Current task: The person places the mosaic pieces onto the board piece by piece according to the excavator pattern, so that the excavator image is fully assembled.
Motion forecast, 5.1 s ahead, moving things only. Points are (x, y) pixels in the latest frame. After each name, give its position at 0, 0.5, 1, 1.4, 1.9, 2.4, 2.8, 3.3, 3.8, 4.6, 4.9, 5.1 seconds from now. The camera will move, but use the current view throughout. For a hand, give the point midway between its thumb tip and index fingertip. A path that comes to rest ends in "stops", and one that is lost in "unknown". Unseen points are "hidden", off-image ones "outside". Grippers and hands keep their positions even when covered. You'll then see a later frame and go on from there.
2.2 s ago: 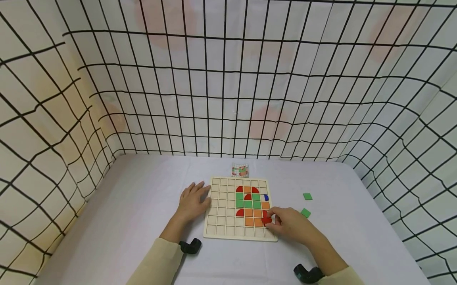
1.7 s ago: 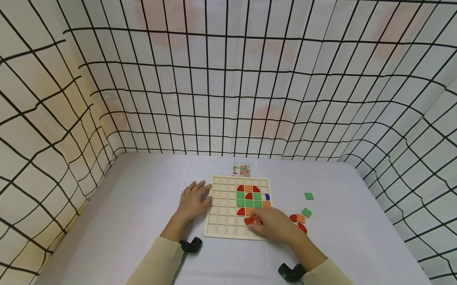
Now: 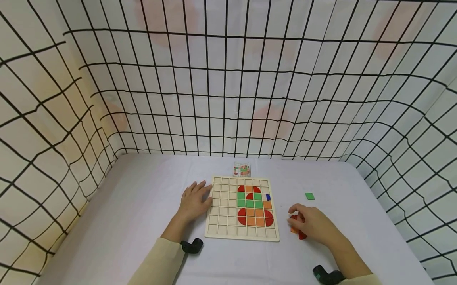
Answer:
orange square tile: (301, 217) (302, 219) (301, 217) (287, 212) (262, 210) (246, 206) (237, 199) (233, 195) stops
right hand: (290, 218) (307, 222) (305, 221) (291, 215) (267, 211) (250, 207) (241, 199) (237, 195) (249, 193) (283, 210) (289, 219) (293, 220)

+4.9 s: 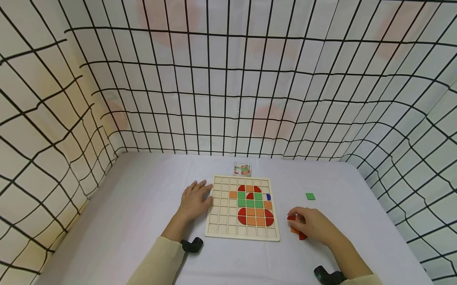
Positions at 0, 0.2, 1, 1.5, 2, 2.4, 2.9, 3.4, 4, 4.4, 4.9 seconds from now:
green square tile: hidden hidden (309, 211) (296, 208) (268, 201) (247, 197) (227, 195) stops
right hand: (290, 219) (293, 220) (313, 215) (300, 211) (272, 202) (251, 199) (232, 195) (229, 194) (247, 195) (272, 201) (295, 216)

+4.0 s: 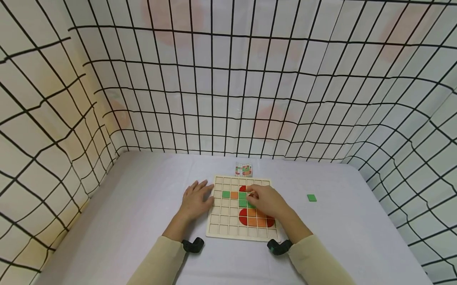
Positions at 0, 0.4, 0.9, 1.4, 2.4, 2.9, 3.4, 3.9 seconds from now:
red quarter-circle tile: (293, 219) (293, 219) (292, 219) (292, 216) (247, 206) (232, 201) (220, 195) (218, 193)
right hand: (249, 196) (274, 202) (296, 217) (296, 219) (251, 208) (235, 202) (224, 196) (222, 193)

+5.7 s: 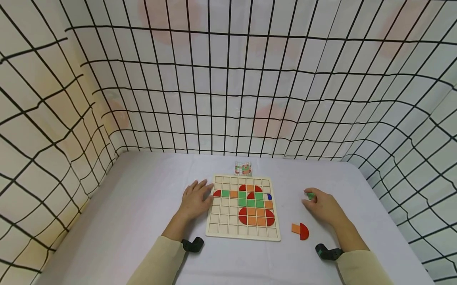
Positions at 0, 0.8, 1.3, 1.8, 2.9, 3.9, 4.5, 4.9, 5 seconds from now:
green square tile: (311, 196) (310, 196) (302, 197) (280, 194) (227, 201) (216, 201) stops
right hand: (306, 197) (316, 198) (307, 199) (286, 197) (232, 202) (221, 201) (245, 203) (275, 212) (279, 215)

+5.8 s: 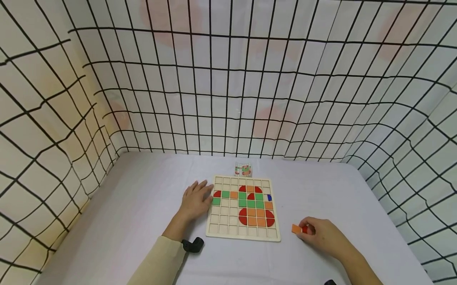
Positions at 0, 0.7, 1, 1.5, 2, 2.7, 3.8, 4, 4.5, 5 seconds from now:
orange square tile: (296, 229) (277, 219) (261, 218) (235, 216) (221, 212) (215, 209) stops
right hand: (300, 232) (282, 222) (265, 220) (239, 217) (225, 212) (222, 210) (283, 221) (294, 227) (308, 236) (300, 234)

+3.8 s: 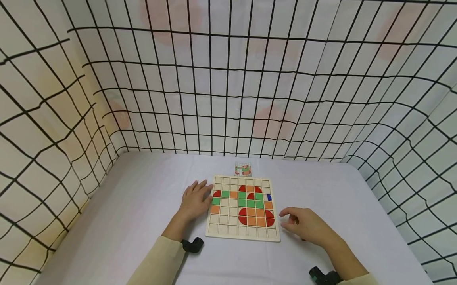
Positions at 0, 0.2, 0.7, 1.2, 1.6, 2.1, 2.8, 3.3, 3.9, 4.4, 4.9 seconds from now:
red quarter-circle tile: (306, 237) (306, 237) (306, 236) (297, 233) (289, 228) (286, 224) (257, 218) (232, 217) (215, 217) stops
red quarter-circle tile: hidden hidden (306, 229) (303, 229) (296, 226) stops
right hand: (283, 221) (294, 227) (307, 236) (299, 233) (291, 229) (289, 226) (260, 222) (235, 220) (218, 220) (218, 218) (233, 216)

